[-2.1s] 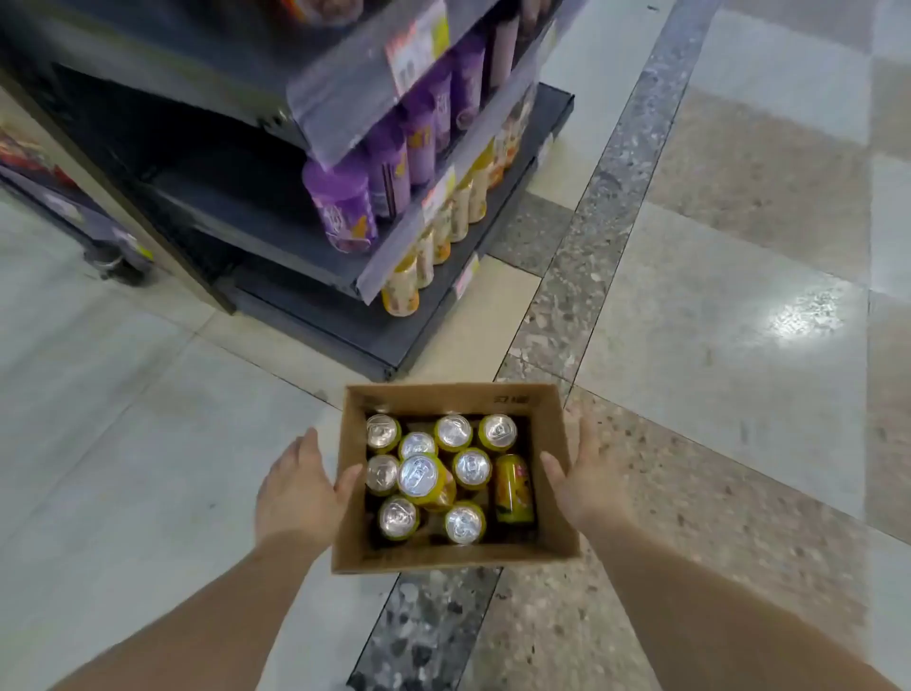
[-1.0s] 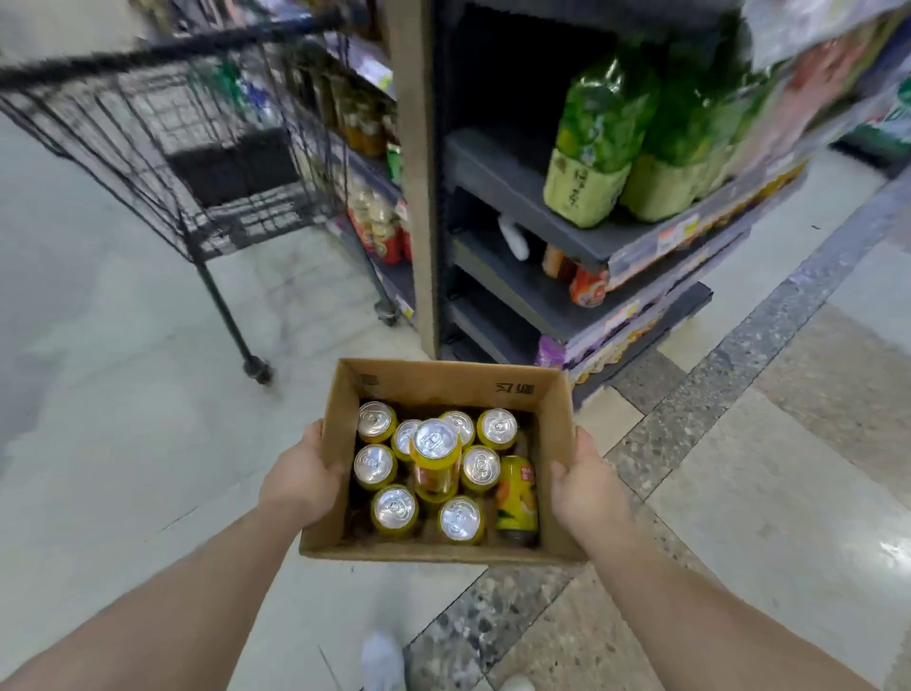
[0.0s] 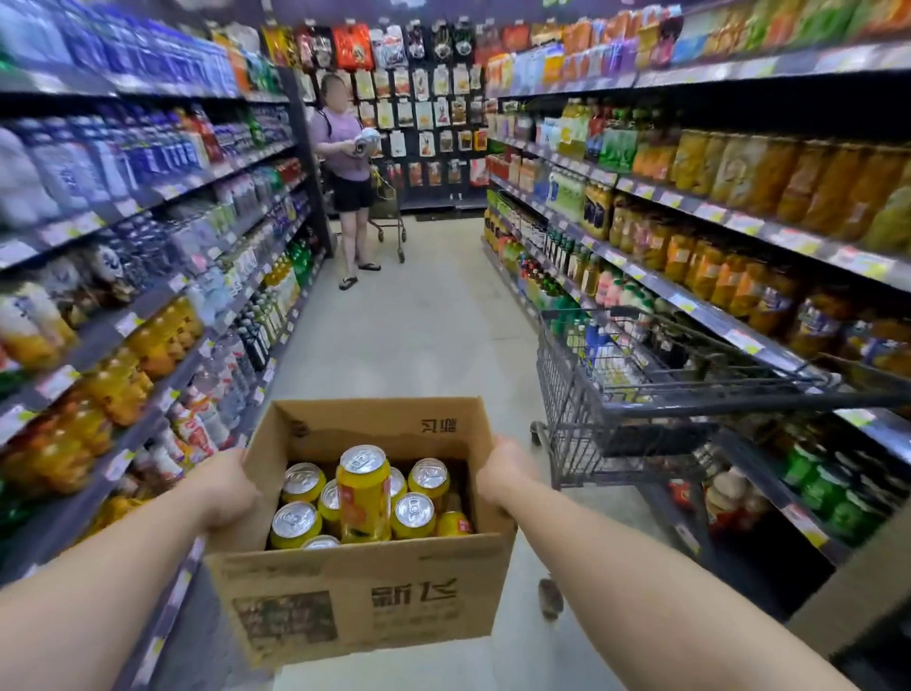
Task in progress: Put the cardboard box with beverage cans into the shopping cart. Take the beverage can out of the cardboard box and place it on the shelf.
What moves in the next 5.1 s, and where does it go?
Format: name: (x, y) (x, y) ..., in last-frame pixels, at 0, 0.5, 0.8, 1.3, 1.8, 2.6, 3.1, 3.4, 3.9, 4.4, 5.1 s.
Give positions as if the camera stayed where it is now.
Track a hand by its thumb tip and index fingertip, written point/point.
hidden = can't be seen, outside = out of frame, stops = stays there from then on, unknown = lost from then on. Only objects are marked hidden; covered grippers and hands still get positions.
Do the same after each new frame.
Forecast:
open cardboard box: (366, 530) (399, 294) (477, 231) (592, 234) (599, 286) (597, 311) stops
yellow beverage can: (364, 492) (401, 287) (489, 230) (612, 248) (609, 316) (599, 348) (602, 351) (606, 314) (598, 302) (598, 308) (540, 192)
yellow beverage can: (413, 517) (428, 301) (504, 245) (616, 259) (609, 322) (601, 355) (603, 370) (603, 378) (605, 391) (608, 370) (564, 202)
yellow beverage can: (428, 482) (438, 284) (518, 239) (637, 258) (628, 325) (621, 356) (621, 356) (621, 356) (621, 356) (621, 356) hidden
yellow beverage can: (394, 486) (418, 291) (503, 239) (624, 254) (620, 319) (612, 340) (612, 340) (612, 340) (612, 340) (612, 340) hidden
yellow beverage can: hidden hidden hidden hidden (590, 333) (581, 367) (581, 367) (581, 367) (581, 367) (581, 367) hidden
yellow beverage can: (454, 524) (548, 366) (581, 311) (617, 250) (603, 317) (592, 337) (592, 337) (592, 337) (592, 337) (592, 337) hidden
left hand: (257, 496)/(256, 482) (339, 281)/(335, 273) (442, 218)/(445, 215) (580, 234)/(584, 232) (595, 301)/(601, 302) (587, 329)/(598, 319) (579, 343)/(602, 333) (595, 318)/(620, 314) (589, 309)/(609, 301) (590, 313)/(610, 305) (540, 195)/(548, 192)
right hand: (488, 469)/(488, 451) (476, 288)/(478, 285) (557, 247)/(558, 245) (670, 260)/(679, 263) (640, 333)/(652, 339) (609, 361)/(645, 361) (591, 347)/(618, 350) (594, 313)/(621, 308) (592, 388)/(619, 385) (595, 364)/(620, 363) (557, 199)/(571, 192)

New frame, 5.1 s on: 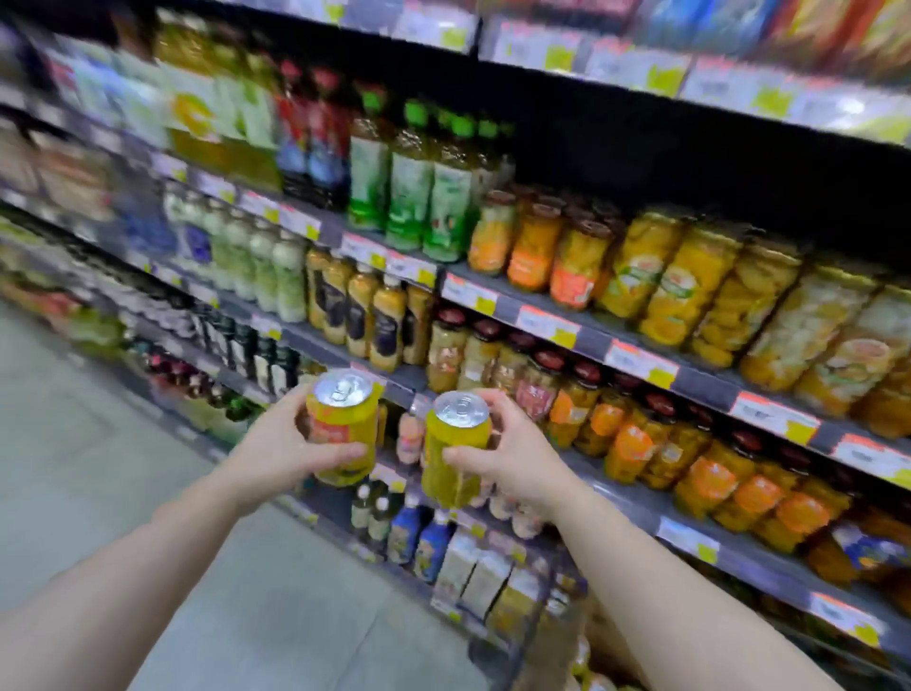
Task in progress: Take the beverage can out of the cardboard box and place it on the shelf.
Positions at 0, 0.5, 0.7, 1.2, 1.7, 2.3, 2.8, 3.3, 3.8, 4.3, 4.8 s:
yellow beverage can: (343, 425) outside outside outside outside outside outside outside outside outside outside
yellow beverage can: (455, 447) (15, 220) outside outside outside (6, 42) (45, 65) (59, 64) (74, 70) (66, 58) (27, 21)
left hand: (372, 463)/(350, 396) outside outside outside outside outside outside outside outside outside outside
right hand: (442, 457)/(458, 404) outside/(37, 181) outside outside outside outside/(27, 33) (22, 66)/(73, 66) (43, 77)/(83, 86) (59, 84)/(96, 87) (51, 65)/(89, 70) outside/(19, 56)

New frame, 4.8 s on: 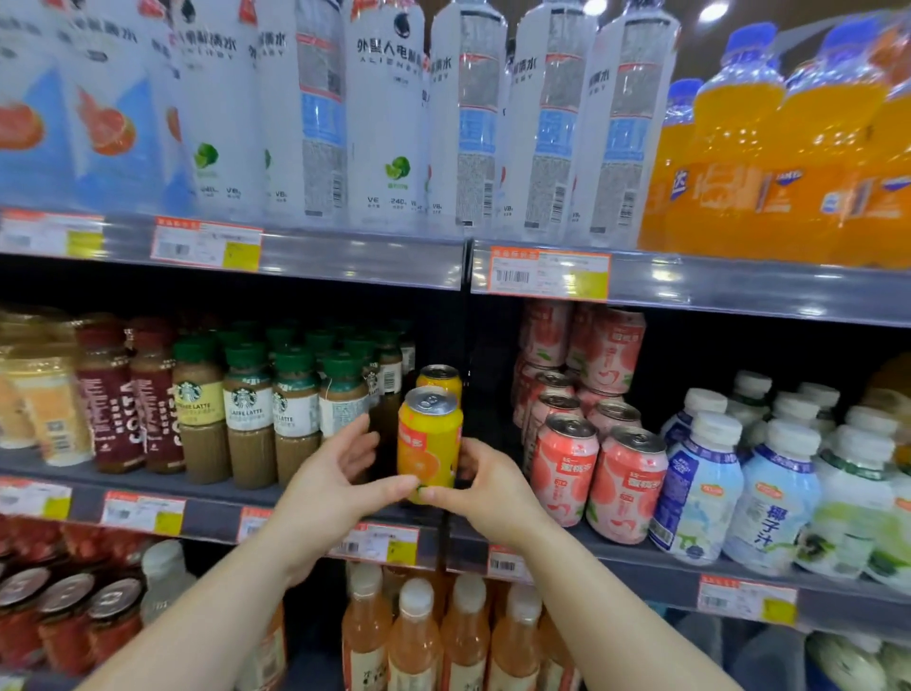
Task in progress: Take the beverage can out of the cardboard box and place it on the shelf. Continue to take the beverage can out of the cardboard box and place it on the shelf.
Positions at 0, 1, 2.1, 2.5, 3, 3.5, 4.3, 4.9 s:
yellow beverage can: (430, 443) (427, 420) hidden hidden hidden hidden hidden hidden
left hand: (417, 492)/(376, 407) (309, 547)/(302, 452) outside unknown
right hand: (418, 498)/(432, 451) (422, 451)/(447, 430) outside unknown

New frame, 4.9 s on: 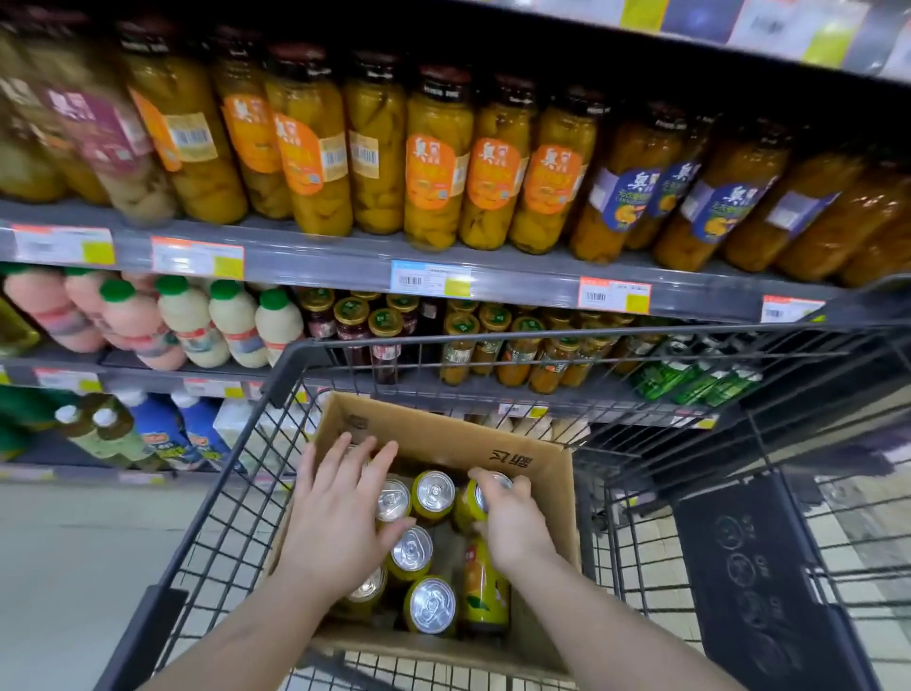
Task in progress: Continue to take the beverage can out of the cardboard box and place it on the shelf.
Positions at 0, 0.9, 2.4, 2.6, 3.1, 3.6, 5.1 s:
yellow beverage can: (481, 500) (323, 474) hidden hidden hidden hidden hidden
left hand: (410, 525)/(386, 454) (358, 535)/(340, 437) unknown
right hand: (493, 519)/(471, 468) (452, 522)/(440, 448) unknown

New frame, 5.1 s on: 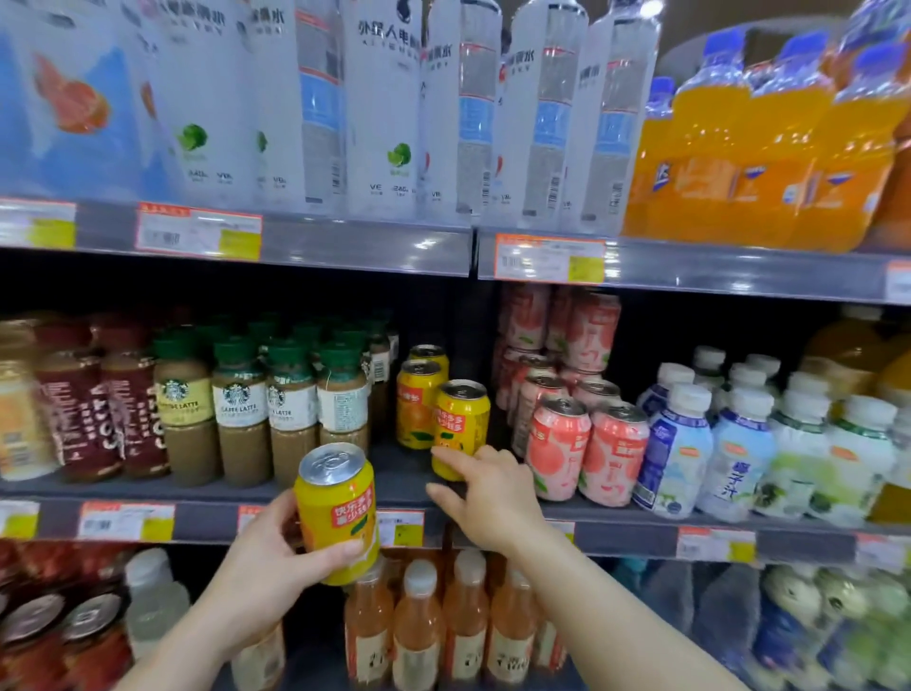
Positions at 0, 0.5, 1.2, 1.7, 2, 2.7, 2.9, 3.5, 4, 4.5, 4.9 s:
yellow beverage can: (337, 513) (338, 515) (417, 450) (474, 422) (475, 421) (476, 406) (475, 406) hidden hidden hidden hidden
yellow beverage can: (460, 429) (474, 402) (488, 365) (488, 365) (488, 365) (488, 365) (488, 365) hidden hidden hidden hidden
left hand: (372, 552)/(343, 498) (376, 547)/(345, 497) (452, 484)/(417, 444) (388, 511)/(356, 443) (340, 557)/(330, 489) (346, 573)/(329, 502) (395, 535)/(361, 476) outside outside outside outside
right hand: (431, 477)/(435, 438) (434, 460)/(460, 417) (407, 517)/(414, 434) (448, 451)/(483, 419) (461, 469)/(467, 434) (459, 457)/(453, 429) (461, 456)/(458, 419) outside outside outside outside

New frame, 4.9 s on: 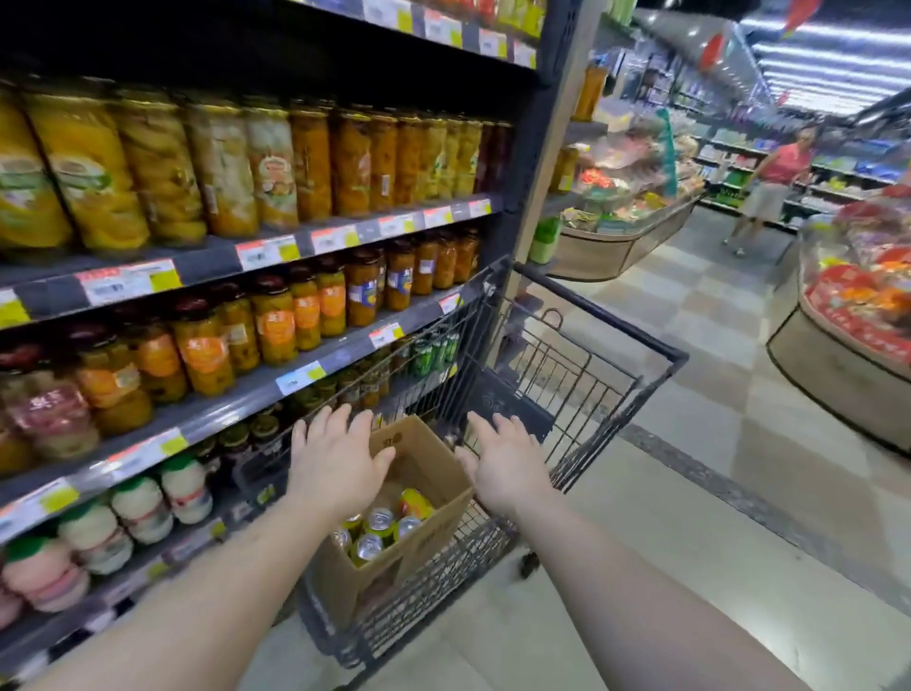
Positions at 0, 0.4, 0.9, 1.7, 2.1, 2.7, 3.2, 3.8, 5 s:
yellow beverage can: (407, 530) (407, 530) (407, 530) (406, 517) (401, 460) (360, 471) (349, 481) (348, 476) (347, 398)
yellow beverage can: (417, 504) (417, 504) (417, 504) (417, 504) (417, 504) (417, 504) (417, 504) (413, 510) (402, 360)
left hand: (392, 438)/(369, 402) (388, 413)/(360, 389) (371, 455)/(337, 441) (371, 502)/(339, 483) (419, 481)/(378, 443) (391, 475)/(343, 463) (378, 486)/(329, 471) (374, 476)/(332, 464) (377, 403)/(332, 386)
right hand: (460, 441)/(473, 406) (434, 401)/(436, 378) (405, 442)/(395, 423) (407, 528)/(418, 511) (415, 462)/(400, 449) (403, 444)/(398, 434) (401, 479)/(395, 466) (395, 500)/(396, 495) (384, 386)/(368, 352)

